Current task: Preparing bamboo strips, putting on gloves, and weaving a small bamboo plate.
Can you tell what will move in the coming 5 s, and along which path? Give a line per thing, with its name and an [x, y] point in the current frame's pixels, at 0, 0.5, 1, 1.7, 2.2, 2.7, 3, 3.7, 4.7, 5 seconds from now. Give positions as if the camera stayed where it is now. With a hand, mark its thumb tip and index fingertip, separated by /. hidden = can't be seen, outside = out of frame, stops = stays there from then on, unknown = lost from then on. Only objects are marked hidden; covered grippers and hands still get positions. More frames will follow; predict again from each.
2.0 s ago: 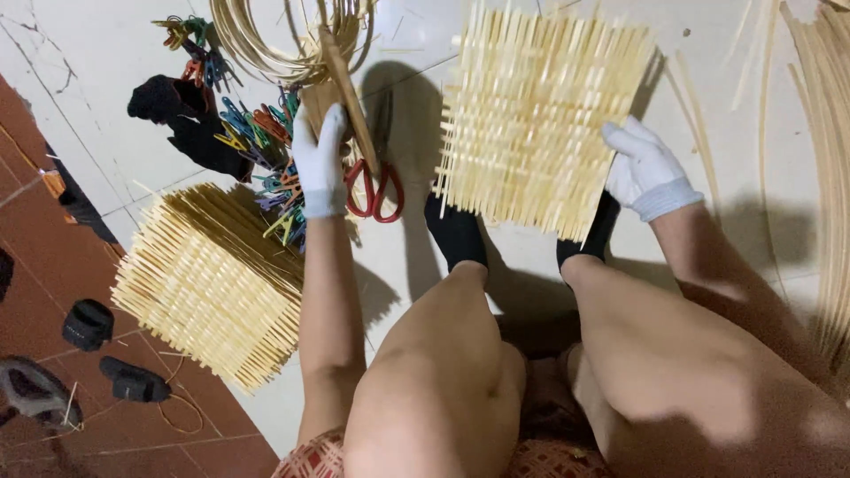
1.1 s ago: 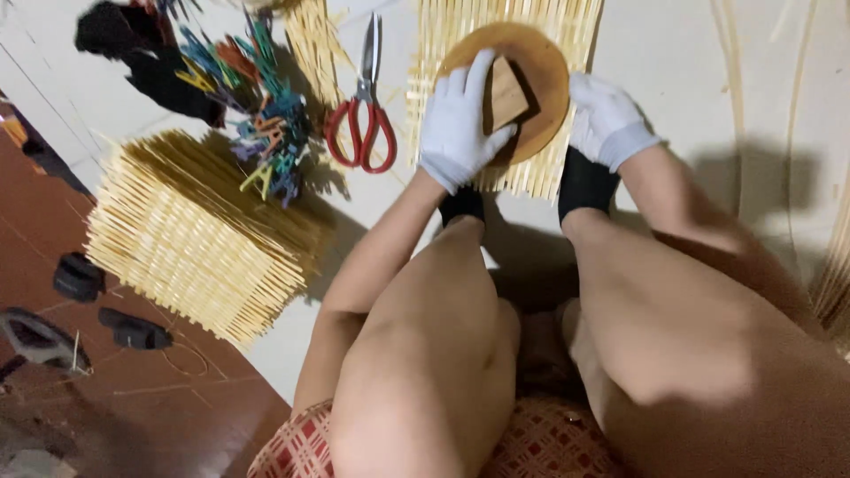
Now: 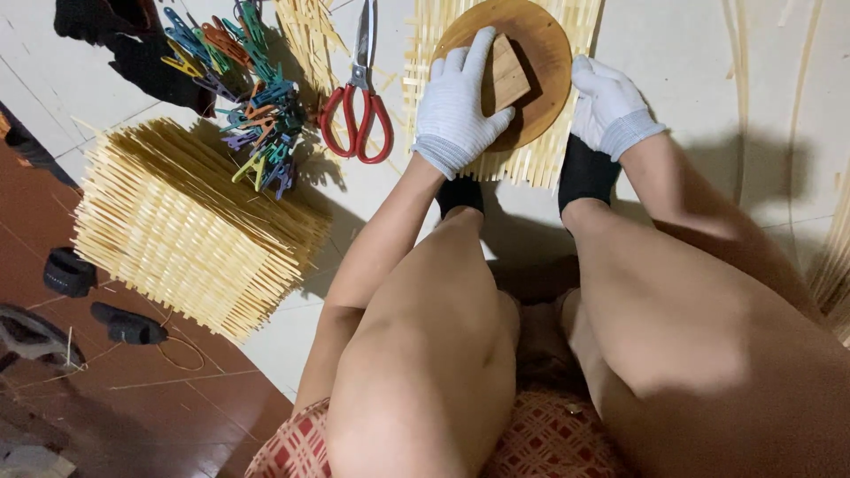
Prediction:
woven bamboo mat: [502, 73] [500, 76] [501, 74] [510, 78] [497, 63] [504, 52] [504, 46] [514, 53] [519, 62] [507, 56]
left hand: [508, 116]/[487, 24] [507, 113]/[487, 21] [507, 113]/[488, 20] [501, 120]/[467, 33] [312, 71]/[297, 40] [484, 128]/[502, 80] [473, 111]/[491, 81] unknown
right hand: [576, 61]/[556, 53] [576, 59]/[555, 52] [576, 63]/[556, 54] [553, 75]/[545, 75] [532, 84]/[499, 73] [583, 93]/[523, 74] [503, 134]/outside [515, 137]/outside [527, 140]/[529, 38] [536, 134]/[538, 47]

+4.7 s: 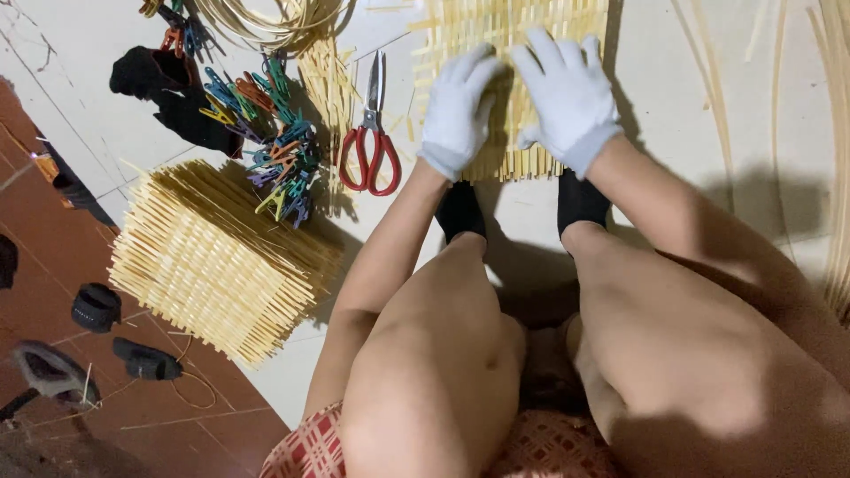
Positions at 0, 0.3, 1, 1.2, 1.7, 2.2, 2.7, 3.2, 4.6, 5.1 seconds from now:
woven bamboo mat: [513, 77] [501, 72] [502, 79] [502, 75] [500, 76] [507, 64] [509, 68] [497, 63] [505, 53] [498, 56]
left hand: [484, 99]/[497, 60] [470, 130]/[497, 62] [469, 129]/[500, 73] [462, 139]/[501, 76] [470, 132]/[501, 74] [524, 158]/[510, 76] [519, 149]/[513, 81] [514, 148]/[506, 80] [456, 70]/[434, 37] [462, 73]/[436, 70]
right hand: [524, 149]/[520, 55] [533, 143]/[529, 63] [536, 145]/[528, 68] [545, 143]/[523, 72] [548, 136]/[525, 72] [520, 149]/[530, 75] [510, 149]/[522, 58] [462, 40]/outside [545, 45]/[580, 23] [534, 65]/[537, 43]

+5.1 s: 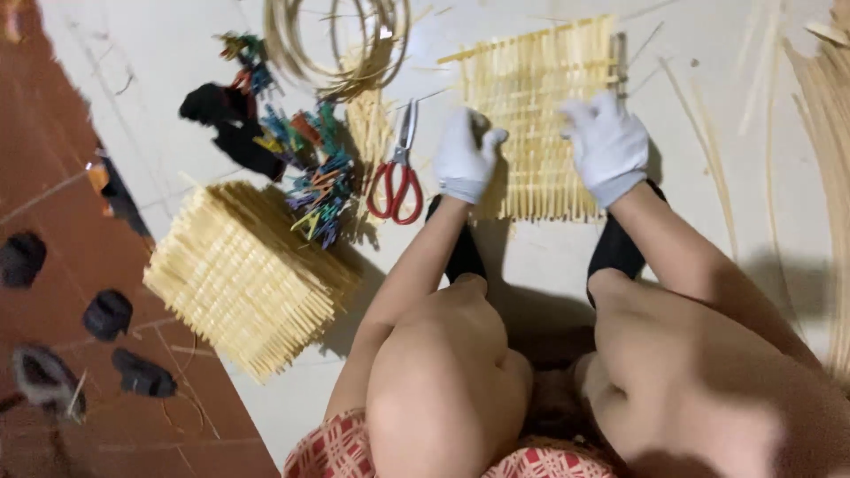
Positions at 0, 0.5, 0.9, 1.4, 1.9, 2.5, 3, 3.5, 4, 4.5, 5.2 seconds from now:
woven bamboo mat: [538, 122] [550, 121] [548, 120] [567, 108] [567, 108] [569, 130] [573, 148] [565, 153] [562, 159] [566, 177] [551, 175]
thin bamboo hoop: hidden hidden [289, 38] [562, 103] [567, 119] [566, 127] [568, 143] [564, 155] [560, 164] [568, 179] [556, 168]
left hand: [503, 131]/[481, 126] [349, 45]/[334, 46] [317, 66]/[286, 39] [484, 119]/[475, 86] [501, 124]/[490, 106] [502, 123]/[490, 105] [506, 145]/[498, 114] [503, 159]/[497, 132] [498, 167]/[495, 141] [513, 146]/[506, 121] [518, 117]/[526, 106]
right hand: [568, 134]/[574, 117] [567, 151]/[538, 126] [561, 154]/[536, 127] [620, 102]/[628, 83] [632, 114]/[638, 94] [635, 122]/[636, 101] [630, 136]/[635, 101] [624, 156]/[631, 124] [625, 167]/[629, 134] [598, 135]/[598, 117] [572, 101]/[576, 114]

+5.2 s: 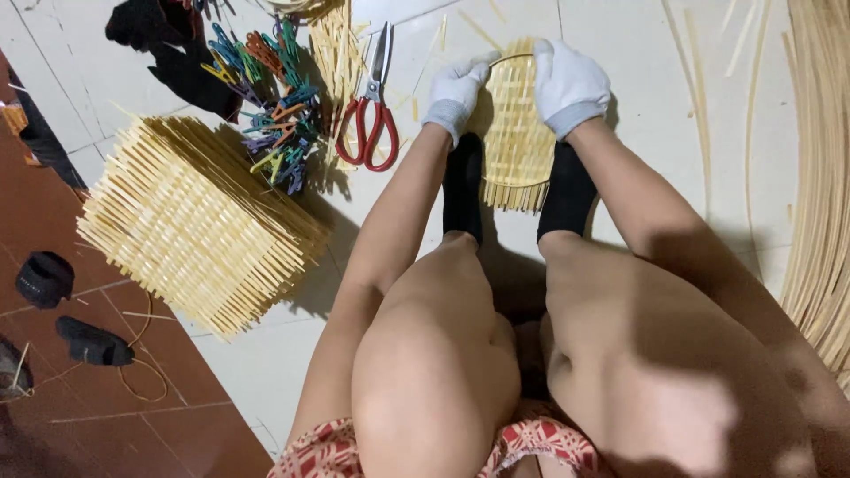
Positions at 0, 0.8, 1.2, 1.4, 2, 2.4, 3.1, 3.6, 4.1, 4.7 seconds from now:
woven bamboo mat: [518, 125] [520, 133] [516, 132] [500, 110] [512, 138] [506, 143] [496, 152] [496, 149] [503, 135] [497, 117]
thin bamboo hoop: [523, 119] [520, 135] [529, 130] [503, 118] [512, 150] [509, 149] [501, 155] [498, 149] [508, 139] [497, 120]
left hand: [487, 64]/[495, 52] [526, 192]/[532, 213] [486, 160]/[477, 177] [459, 97]/[450, 105] [491, 94]/[502, 69] [495, 91]/[504, 81] [485, 102]/[484, 87] [460, 115]/[465, 102] [461, 122]/[464, 103] [446, 95]/[449, 74]
right hand: [541, 41]/[546, 58] [439, 111]/[475, 120] [511, 38]/[525, 69] [555, 77]/[558, 88] [536, 106]/[526, 89] [520, 103]/[523, 87] [507, 88]/[512, 72] [470, 93]/[480, 101] [517, 70]/[524, 55] [549, 56]/[547, 79]

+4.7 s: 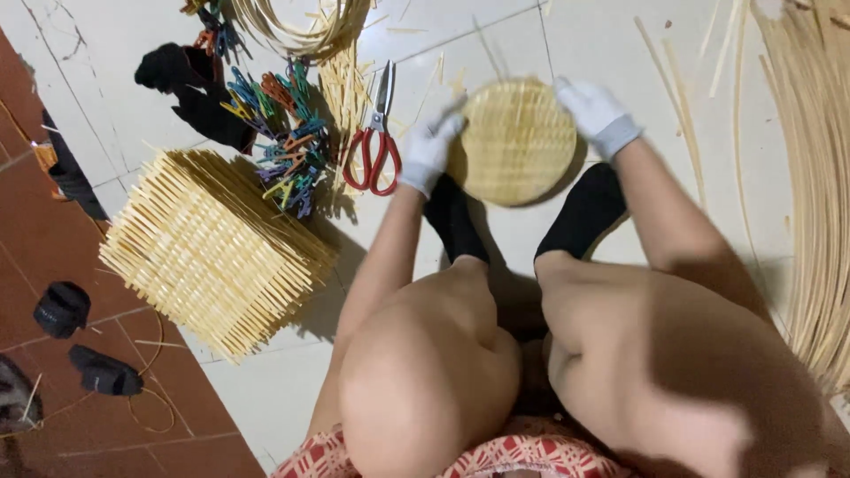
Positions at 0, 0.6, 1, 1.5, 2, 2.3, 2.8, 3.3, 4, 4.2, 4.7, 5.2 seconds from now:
woven bamboo mat: [513, 141] [513, 86] [527, 110] [543, 53] [543, 60] [543, 106] [538, 101] [553, 106] [529, 113] [535, 105] [550, 110] [571, 95]
round wooden mold with block handle: hidden hidden [527, 115] [548, 49] [546, 56] [541, 109] [538, 103] [543, 94] [515, 109] [514, 107] [526, 102] [545, 94]
thin bamboo hoop: [513, 142] [513, 93] [527, 110] [543, 55] [544, 63] [542, 107] [538, 104] [558, 115] [540, 119] [543, 111] [562, 115] [578, 105]
red-handled scissors: [376, 130] [376, 130] [376, 130] [376, 130] [376, 130] [376, 130] [393, 165] [409, 184] [474, 180] [469, 188] [479, 194] [479, 197]
left hand: [462, 120]/[464, 99] [465, 105]/[462, 78] [509, 189]/[518, 177] [472, 222]/[482, 206] [471, 223]/[479, 209] [469, 224]/[477, 212] [396, 201]/[373, 188] [453, 205]/[433, 204] [462, 210]/[450, 190] [463, 206]/[443, 196] [474, 209]/[459, 196] [472, 217]/[465, 203]
right hand: [564, 80]/[562, 101] [585, 79]/[575, 68] [587, 100]/[610, 76] [513, 98]/[570, 9] [523, 112]/[571, 23] [507, 141]/[529, 65] [604, 124]/[585, 110] [575, 130]/[586, 73] [549, 135]/[513, 102] [535, 140]/[560, 23] [551, 149]/[570, 67] [563, 138]/[586, 59]

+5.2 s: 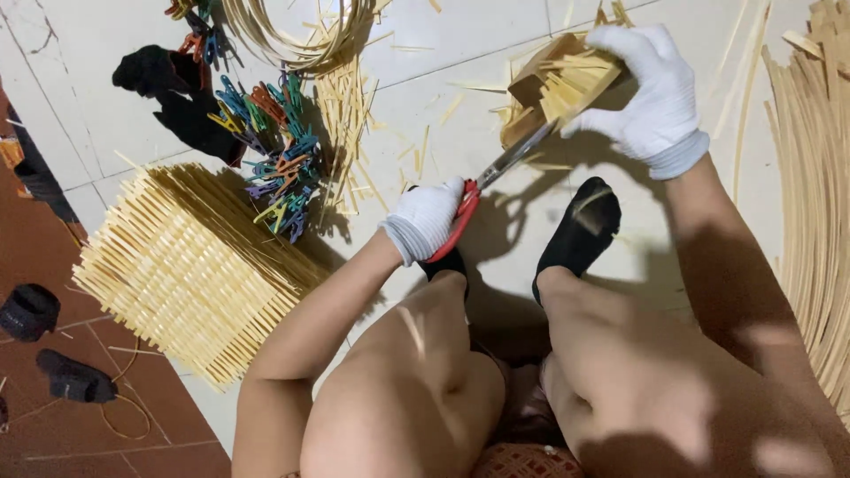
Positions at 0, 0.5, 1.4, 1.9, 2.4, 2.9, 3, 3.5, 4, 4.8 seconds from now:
woven bamboo mat: [574, 85] [564, 94] [566, 91] [556, 101] [552, 107] [553, 112] [563, 101] [559, 107] [569, 113] [567, 125]
round wooden mold with block handle: [547, 82] [542, 91] [537, 91] [530, 98] [527, 95] [524, 103] [533, 95] [532, 105] [549, 101] [548, 104]
thin bamboo hoop: [580, 97] [571, 105] [573, 103] [563, 112] [557, 116] [559, 120] [569, 111] [568, 117] [578, 121] [574, 125]
left hand: [461, 207]/[454, 192] [468, 212]/[458, 191] [458, 217]/[450, 202] [457, 221]/[451, 203] [467, 213]/[458, 191] [466, 214]/[457, 196] [464, 215]/[453, 202] [450, 228]/[448, 205] [461, 218]/[456, 210] [454, 220]/[450, 206]
right hand: [562, 130]/[593, 48] [554, 142]/[594, 33] [559, 136]/[598, 31] [551, 148]/[565, 62] [536, 148]/[567, 43] [538, 147]/[586, 30] [553, 154]/[606, 24] [562, 147]/[607, 40] [567, 150]/[589, 76] [553, 152]/[600, 50]

